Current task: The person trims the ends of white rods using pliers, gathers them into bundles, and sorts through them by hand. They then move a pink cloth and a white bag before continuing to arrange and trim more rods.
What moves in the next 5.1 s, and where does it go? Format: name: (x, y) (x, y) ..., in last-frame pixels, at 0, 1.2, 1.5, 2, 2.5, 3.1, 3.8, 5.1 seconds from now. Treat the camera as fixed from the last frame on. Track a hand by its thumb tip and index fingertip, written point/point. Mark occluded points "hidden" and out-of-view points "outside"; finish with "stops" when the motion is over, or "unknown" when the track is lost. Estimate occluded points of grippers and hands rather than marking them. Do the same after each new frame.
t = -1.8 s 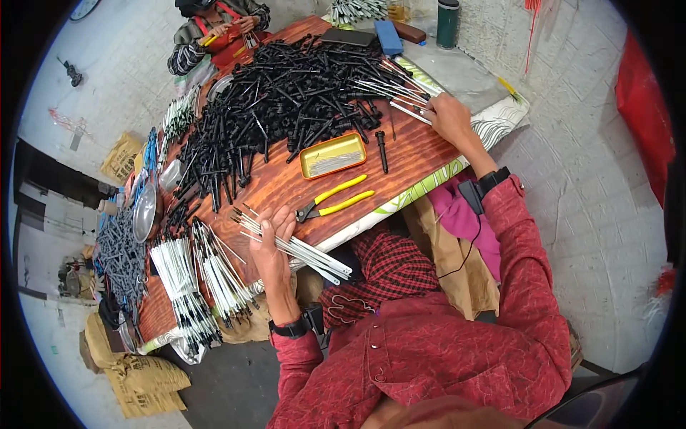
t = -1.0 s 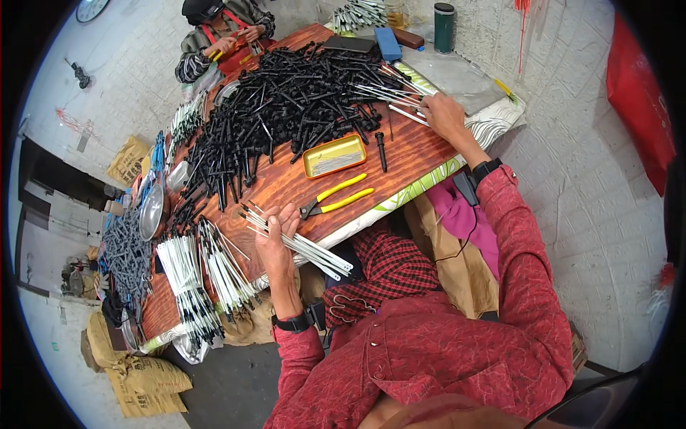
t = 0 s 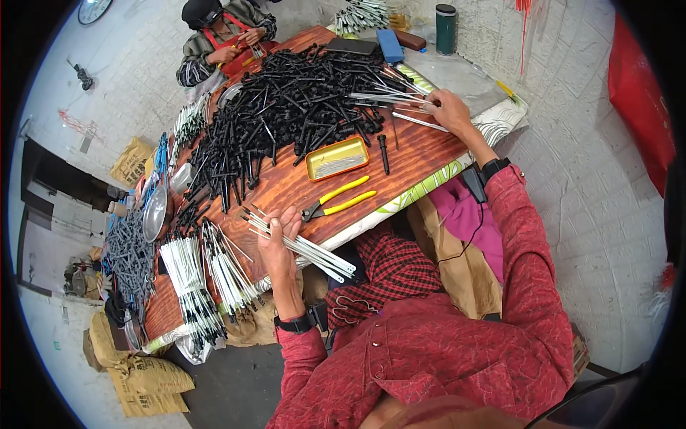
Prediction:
bundle of white rods: (300, 246) (301, 244) (289, 241) (285, 260) (287, 266) (283, 267) (259, 281) (302, 306)
hinged white rod with black joints: (394, 99) (336, 175) (302, 224) (294, 249) (301, 232) (324, 284) (327, 304) (395, 292)
left hand: (275, 219)/(278, 212) (274, 217)/(280, 208) (266, 219)/(272, 206) (269, 238)/(284, 231) (277, 250)/(289, 247) (248, 258)/(244, 248) (212, 277)/(211, 262) (312, 294)/(318, 285)
right hand: (427, 107)/(431, 102) (368, 175)/(366, 179) (349, 215)/(347, 221) (355, 198)/(352, 194) (350, 175)/(341, 163) (347, 212)/(340, 212) (391, 279)/(394, 283) (408, 240)/(386, 244)

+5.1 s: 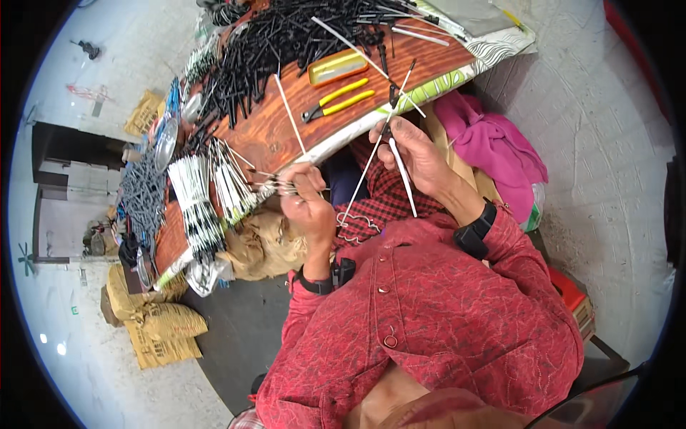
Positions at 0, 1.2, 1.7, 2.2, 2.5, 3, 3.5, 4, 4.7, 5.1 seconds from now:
bundle of white rods: (289, 188) (318, 171) (324, 182) (312, 160) (304, 168) (309, 167) (322, 182) (300, 160) stops
hinged white rod with black joints: (375, 150) (333, 159) (330, 160) (324, 141) (341, 142) (336, 161) (336, 179) hidden hidden hidden
hinged white rod with black joints: (418, 34) (418, 34) (418, 34) (418, 34) (418, 34) (418, 34) (418, 34) (418, 34) (401, 34) (429, 5)
left hand: (300, 173)/(307, 166) (321, 158)/(332, 154) (318, 163)/(328, 162) (311, 143)/(321, 141) (299, 147)/(310, 146) (300, 145)/(307, 139) (297, 154)/(310, 149) (278, 136)/(284, 134) (275, 131)/(282, 129) (275, 130)/(283, 126)
right hand: (400, 124)/(379, 128) (328, 152)/(334, 152) (350, 104)/(353, 94) (326, 141)/(332, 141) (332, 139)/(338, 138) (334, 155)/(344, 156) (331, 164)/(337, 167) (358, 121)/(359, 121) (428, 38)/(433, 37) (447, 13)/(450, 13)

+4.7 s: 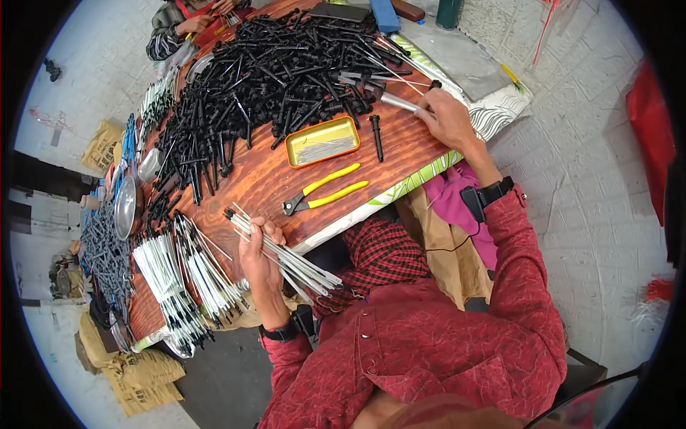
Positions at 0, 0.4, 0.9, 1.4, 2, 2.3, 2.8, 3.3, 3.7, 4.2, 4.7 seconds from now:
bundle of white rods: (284, 255) (287, 256) (299, 239) (300, 240) (296, 247) (294, 248) (308, 268) (307, 266) (308, 253) (295, 233) (293, 233)
hinged white rod with black joints: (394, 97) (432, 64) (325, 167) (317, 198) (306, 216) (308, 230) hidden hidden hidden hidden hidden
hinged white rod with black joints: (427, 68) (427, 68) (427, 68) (427, 68) (427, 68) (427, 68) (427, 68) (427, 68) (427, 68) (415, 59) (403, 46)
left hand: (254, 227)/(262, 224) (254, 226)/(263, 221) (266, 213)/(275, 195) (264, 215)/(268, 197) (270, 222)/(263, 202) (270, 235)/(269, 209) (312, 258)/(328, 234) (316, 246)/(332, 233) (314, 237)/(329, 227) (273, 218)/(285, 208) (268, 217)/(278, 207)
right hand: (426, 105)/(432, 104) (453, 78)/(455, 77) (361, 176)/(358, 180) (361, 201)/(360, 197) (340, 238)/(334, 227) (347, 251)/(340, 241) (321, 229)/(301, 206) (306, 241)/(281, 221) (303, 223)/(285, 209) (433, 74)/(436, 71) (429, 55)/(433, 54)

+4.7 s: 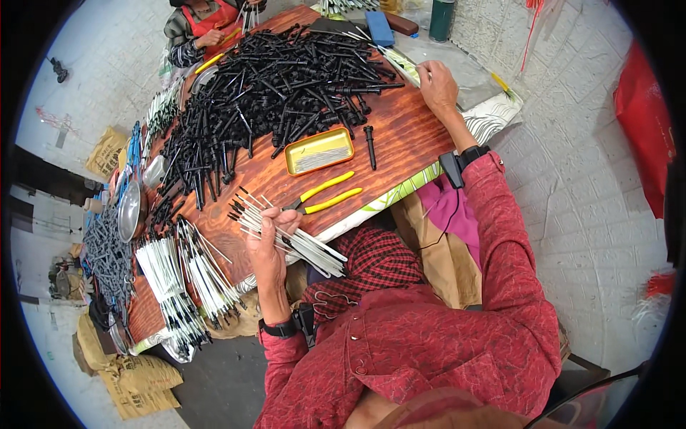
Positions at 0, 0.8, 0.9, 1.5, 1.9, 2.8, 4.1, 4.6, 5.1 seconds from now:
bundle of white rods: (289, 236) (285, 236) (280, 239) (271, 246) (283, 253) (274, 254) (249, 309) (247, 319) (253, 315)
hinged white rod with black joints: (394, 59) (282, 206) (281, 202) (274, 233) (294, 263) hidden hidden hidden hidden
left hand: (266, 220)/(276, 211) (257, 217)/(265, 203) (251, 221)/(259, 205) (240, 228)/(251, 215) (241, 236)/(253, 224) (245, 228)/(253, 221) (195, 313)/(201, 325) (207, 336)/(211, 341) (214, 326)/(219, 332)
right hand: (419, 67)/(423, 66) (336, 206)/(337, 206) (331, 210)/(331, 210) (334, 229)/(332, 223) (336, 247)/(338, 248) (320, 236)/(325, 230) (318, 291)/(303, 284) (311, 305)/(298, 295) (305, 308)/(294, 301)

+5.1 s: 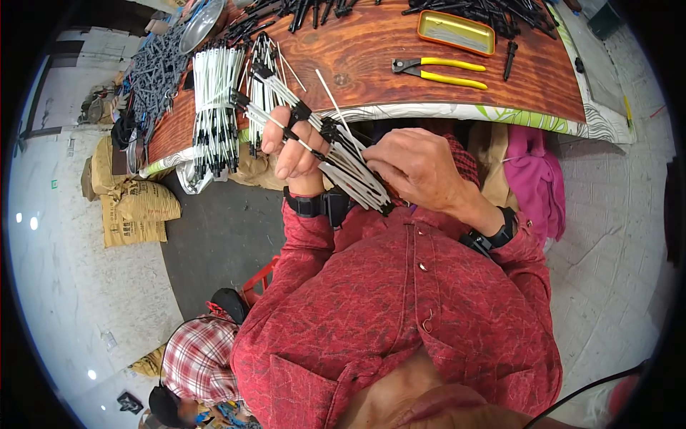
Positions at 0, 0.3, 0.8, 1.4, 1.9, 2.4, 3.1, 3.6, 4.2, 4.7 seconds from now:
bundle of white rods: (318, 145) (355, 123) (386, 102) (388, 100) (382, 107) (371, 108) (358, 109) (377, 116) (358, 108) (360, 105)
pink cloth: (535, 180) (535, 180) (535, 180) (535, 180) (535, 180) (535, 180) (538, 184) (540, 197) (583, 242) (589, 256)
left hand: (263, 137)/(265, 148) (329, 99)/(339, 104) (392, 74)/(405, 79) (399, 72)/(412, 73) (374, 70)/(386, 70) (352, 55)/(362, 52) (340, 56)/(345, 49) (364, 61)/(368, 62) (341, 56)/(351, 48) (344, 50)/(357, 42)
right hand: (376, 168)/(371, 154) (389, 148)/(386, 147) (427, 130)/(424, 129) (393, 57)/(382, 42) (449, 55)/(442, 43) (502, 173)/(496, 167) (518, 160)/(535, 153) (543, 202)/(541, 199) (600, 306)/(603, 294) (578, 285)/(583, 277)

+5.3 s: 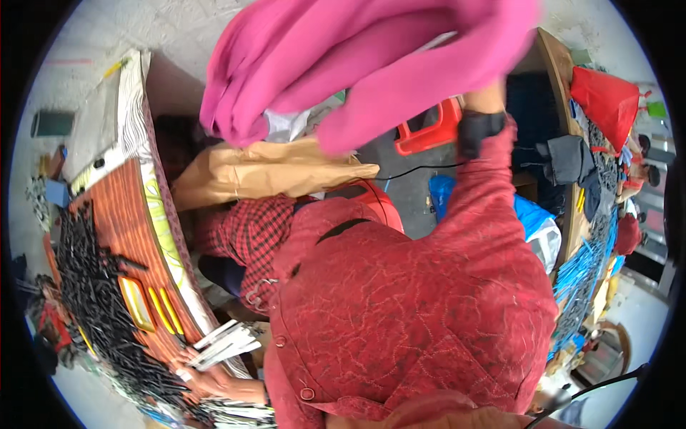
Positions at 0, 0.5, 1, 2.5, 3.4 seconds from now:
bundle of white rods: (218, 349) (212, 343) (209, 343) (230, 356) (230, 359)
pink cloth: (359, 64) (438, 80) (460, 87) (457, 81) (457, 81)
white plastic bag with red and green print: (300, 120) (300, 120) (300, 120) (232, 100) (328, 119)
left hand: (182, 366)/(176, 357) (183, 365)/(175, 356) (178, 369)/(173, 362) (192, 376)/(186, 368) (195, 376)/(189, 370)

